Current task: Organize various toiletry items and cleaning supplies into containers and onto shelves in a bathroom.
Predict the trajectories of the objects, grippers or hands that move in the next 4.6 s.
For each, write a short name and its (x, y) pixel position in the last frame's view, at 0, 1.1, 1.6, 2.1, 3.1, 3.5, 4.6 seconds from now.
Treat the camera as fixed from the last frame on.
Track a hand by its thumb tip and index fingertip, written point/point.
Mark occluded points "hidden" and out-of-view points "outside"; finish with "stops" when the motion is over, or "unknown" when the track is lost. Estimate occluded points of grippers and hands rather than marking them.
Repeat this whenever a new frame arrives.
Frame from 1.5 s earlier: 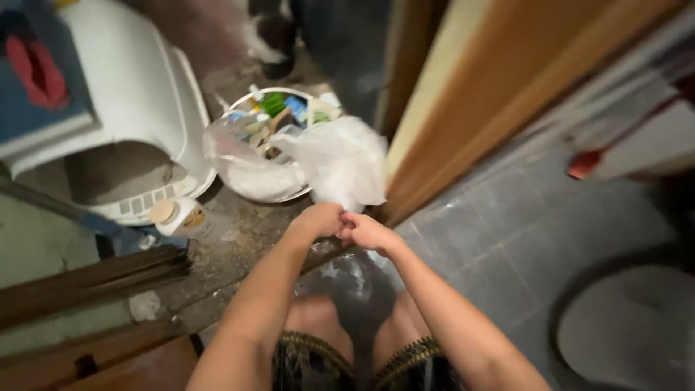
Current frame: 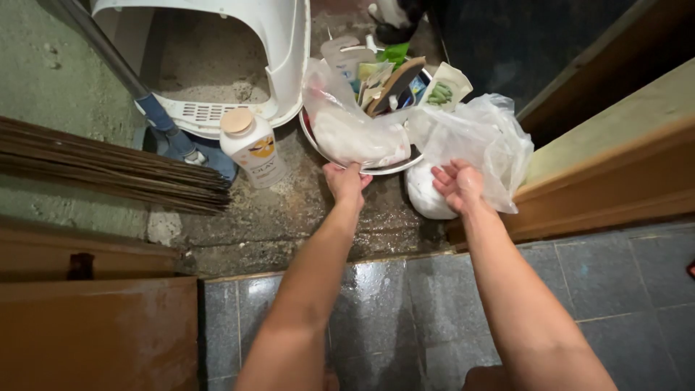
white plastic bag: (469, 152) (531, 167) (521, 171) (582, 250) hidden hidden hidden
round metal basin: (367, 114) (400, 221) (381, 264) outside hidden hidden hidden
white tube with green leaf print: (440, 96) (471, 230) (461, 267) outside hidden hidden hidden
small blue box: hidden (456, 192) (444, 221) outside hidden hidden hidden
round white tub with blue lid: hidden (367, 155) (337, 186) (405, 236) hidden hidden hidden
gray caddy of toiletries: (386, 92) (401, 216) (382, 255) outside hidden hidden hidden
green spray bottle: hidden (412, 153) (391, 179) (494, 249) hidden hidden hidden
white jar with pink label: hidden (396, 258) (374, 297) outside outside outside hidden
left hand: (360, 162)/(344, 161) (305, 227)/(313, 231) (285, 253)/(291, 251) (291, 332)/(299, 321) outside unknown
right hand: (454, 161)/(447, 162) (479, 151)/(455, 173) (477, 167)/(437, 198) (563, 308)/(536, 285) outside unknown

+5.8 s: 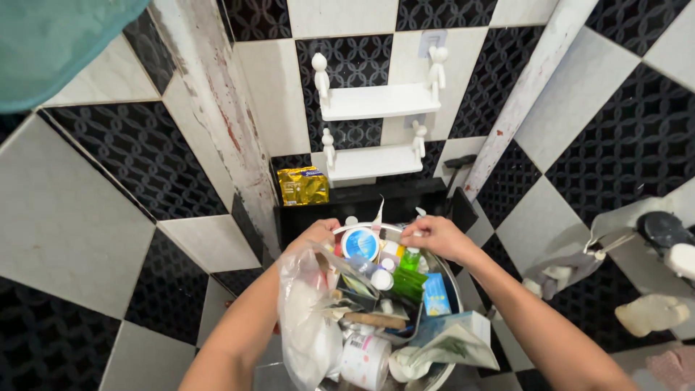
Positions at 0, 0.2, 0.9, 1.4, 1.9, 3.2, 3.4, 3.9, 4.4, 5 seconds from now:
round metal basin: (375, 313) (371, 306) (363, 298) (360, 302) (348, 300) (363, 317) (363, 310) (368, 305) (360, 316) (355, 287)
white tube with green leaf print: (445, 345) (442, 330) (423, 300) (440, 162) (442, 139) (399, 229) (398, 229) (385, 227) stops
tall blue box: (434, 329) (436, 315) (433, 305) (431, 297) (418, 291) (412, 335) (412, 332) (414, 325) (414, 288) (425, 208)
small blue box: (435, 294) (432, 282) (417, 266) (411, 267) (396, 263) (400, 315) (400, 313) (404, 304) (404, 289) (401, 264)
round white tub with blue lid: (359, 244) (356, 236) (340, 233) (335, 237) (319, 242) (337, 290) (341, 286) (346, 276) (338, 259) (330, 234)
gray caddy of toiletries: (376, 311) (371, 299) (360, 289) (358, 292) (346, 294) (353, 332) (353, 324) (360, 318) (353, 311) (349, 286)
purple bottle with white cap: hidden hidden hidden hidden hidden (361, 300) (363, 297) (369, 287) hidden hidden
green spray bottle: (409, 257) (403, 251) (387, 235) (381, 238) (365, 237) (378, 293) (380, 292) (385, 282) (380, 262) (376, 230)
white jar with pink label: (365, 361) (365, 351) (361, 342) (359, 344) (354, 344) hidden hidden hidden (356, 354) (354, 330)
left hand: (340, 244)/(342, 238) (339, 243)/(340, 232) (324, 240)/(324, 232) (311, 235)/(311, 227) (296, 248)/(300, 239) (322, 290)/(326, 281) (324, 286)/(329, 280) (331, 277)/(334, 270) (317, 261)/(322, 252) (311, 233)/(310, 231)
right hand: (405, 242)/(404, 237) (406, 258)/(400, 248) (448, 307)/(440, 288) (458, 158)/(461, 156) (458, 133)/(470, 126) (413, 245)/(414, 241) (412, 244)/(412, 242) (414, 246)/(419, 231) (426, 274)/(416, 261) (442, 217)/(429, 183)

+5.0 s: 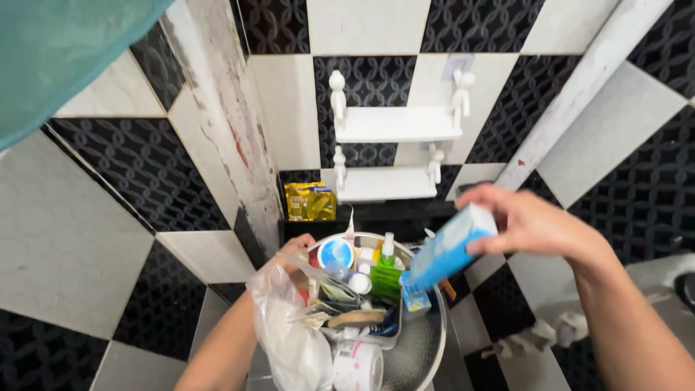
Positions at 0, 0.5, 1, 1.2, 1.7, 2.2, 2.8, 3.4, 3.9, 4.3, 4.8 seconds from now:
round metal basin: (361, 317) (350, 301) (345, 298) (346, 294) (347, 300) (347, 311) (353, 303) (337, 291) (339, 292) (340, 294) (348, 286)
tall blue box: (451, 247) (396, 163) (380, 160) (380, 159) (366, 157) (347, 146) stops
small blue box: (414, 294) (397, 271) (388, 267) (387, 262) (390, 274) (395, 272) (400, 258) (380, 167) (378, 166) (377, 164) (355, 160)
round white tub with blue lid: (336, 255) (321, 249) (316, 251) (317, 246) (319, 254) (321, 249) (329, 241) (309, 245) (312, 243) (312, 244) (324, 220)
gray caddy of toiletries: (354, 315) (343, 303) (339, 301) (340, 297) (342, 307) (343, 304) (349, 296) (332, 296) (336, 292) (336, 292) (346, 283)
green spray bottle: (387, 253) (369, 244) (362, 245) (361, 241) (364, 250) (369, 245) (377, 237) (354, 240) (355, 237) (355, 237) (371, 236)
white jar with pink label: (357, 367) (353, 344) (350, 339) (350, 334) (348, 343) (350, 352) (354, 344) (341, 331) (345, 331) (344, 332) (346, 326)
left hand: (316, 253)/(315, 251) (296, 247)/(301, 250) (293, 253)/(297, 252) (293, 249)/(296, 250) (296, 262)/(299, 252) (299, 256)/(301, 246) (308, 244)/(310, 238) (288, 254)/(291, 246) (293, 251)/(294, 245) (294, 253)/(295, 244) (314, 236)/(309, 225)
right hand: (470, 257)/(454, 214) (407, 172)/(410, 140) (381, 165)/(385, 138) (371, 161)/(386, 132) (361, 153)/(368, 131) (388, 222)/(382, 196) (412, 275)/(385, 243) (382, 181)/(391, 164) (384, 186)/(384, 163) (369, 178)/(385, 160) (329, 226)/(319, 198)

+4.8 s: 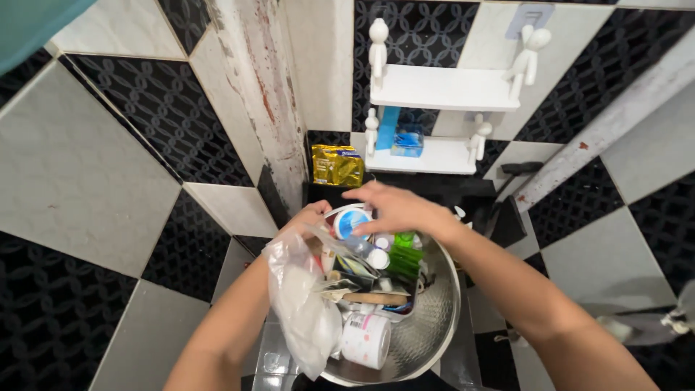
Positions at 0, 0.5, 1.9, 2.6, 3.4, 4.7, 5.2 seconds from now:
round metal basin: (371, 293) (373, 303) (367, 297) (352, 304) (353, 297) (354, 284) (353, 281)
round white tub with blue lid: (352, 224) (361, 209) (402, 122) stops
gray caddy of toiletries: (369, 290) (370, 293) (366, 288) (355, 292) (395, 233) (453, 61) (441, 70)
green spray bottle: (403, 239) (408, 243) (399, 232) (386, 231) hidden (385, 239) (383, 239)
white jar with pink label: (366, 340) (363, 348) (359, 343) (356, 346) (373, 300) (372, 288) (369, 289)
left hand: (337, 232)/(332, 219) (337, 235)/(332, 222) (329, 233)/(323, 223) (318, 241)/(322, 232) (300, 243)/(312, 234) (305, 233)/(311, 225) (304, 234)/(309, 227)
right hand: (357, 231)/(348, 194) (356, 212)/(365, 189) (412, 250)/(413, 236) (388, 305)/(390, 303) (446, 250)/(440, 269) (441, 72)/(463, 66) (437, 50)/(475, 45)

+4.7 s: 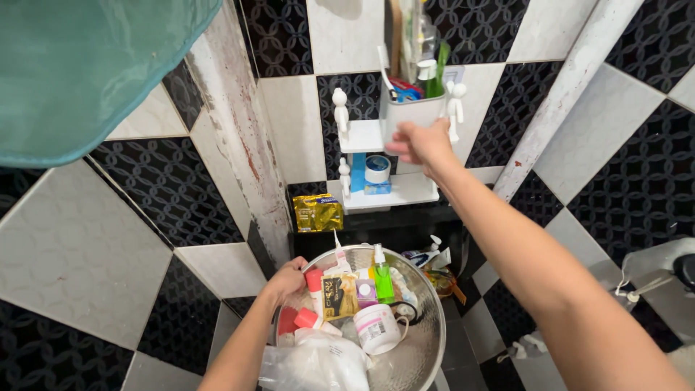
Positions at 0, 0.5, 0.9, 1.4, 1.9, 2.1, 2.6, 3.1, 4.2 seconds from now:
round metal basin: (358, 326) (357, 323) (358, 322) (358, 323) (361, 326) (367, 328) (375, 327) (375, 336) (360, 308)
gray caddy of toiletries: (414, 117) (407, 124) (397, 110) (395, 106) (389, 110) (378, 112) (388, 112) stops
purple bottle with white cap: (366, 291) (364, 291) (366, 291) (365, 293) (369, 296) (377, 295) (388, 292) (386, 299) (411, 156)
green spray bottle: (382, 277) (381, 277) (383, 277) (383, 280) (386, 282) (394, 280) (403, 278) (405, 268) (389, 272)
white jar with pink label: (377, 328) (374, 329) (376, 328) (375, 331) (379, 334) (384, 333) (392, 330) (397, 347) (385, 332)
white bottle with red cap: (316, 289) (314, 289) (314, 288) (314, 289) (319, 291) (327, 285) (336, 275) (335, 282) (324, 279)
left hand: (305, 282)/(310, 273) (305, 282)/(309, 274) (304, 284)/(310, 274) (308, 281)/(310, 274) (314, 280)/(314, 276) (323, 274)/(323, 271) (332, 261)/(332, 259) (325, 269)/(328, 266) (318, 270)/(316, 265)
right hand: (404, 123)/(421, 118) (398, 107)/(425, 101) (373, 105)/(378, 87) (399, 121)/(440, 67) (380, 121)/(419, 74) (386, 131)/(413, 72) (413, 235)/(411, 217) (385, 311)/(372, 278) (418, 163)/(416, 149)

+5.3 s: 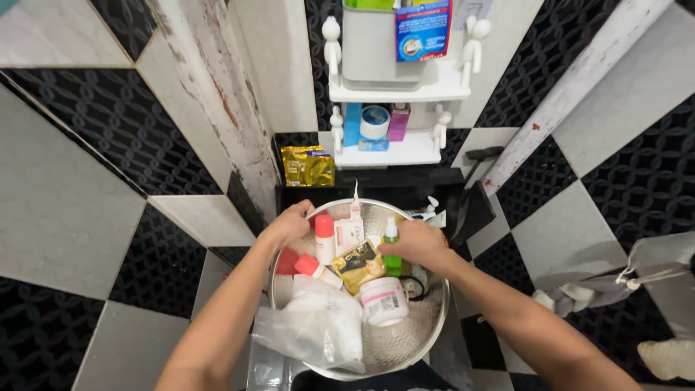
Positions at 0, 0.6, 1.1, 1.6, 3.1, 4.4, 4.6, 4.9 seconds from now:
round metal basin: (358, 289) (344, 282) (348, 286) (354, 293) (323, 325) (337, 293) (352, 296) (350, 296)
green spray bottle: (391, 250) (361, 127) (345, 133) stops
white jar with pink label: (383, 301) (369, 289) (371, 291) (376, 308) (402, 230) (348, 168) stops
white bottle with red cap: (325, 238) (306, 244) (310, 242) (318, 246) (284, 288) (304, 248) (317, 241) (333, 228)
left hand: (313, 226)/(314, 221) (299, 235)/(294, 230) (298, 232)/(296, 228) (300, 234)/(305, 230) (268, 285)/(270, 278) (294, 242)/(291, 234) (304, 238)/(305, 225) (299, 238)/(307, 225)
right hand: (381, 248)/(404, 236) (353, 146)/(370, 127) (370, 153)/(377, 145) (360, 311)/(377, 275) (397, 233)/(417, 221) (333, 212)/(337, 199) (308, 242)/(318, 220) (329, 230)/(335, 209)

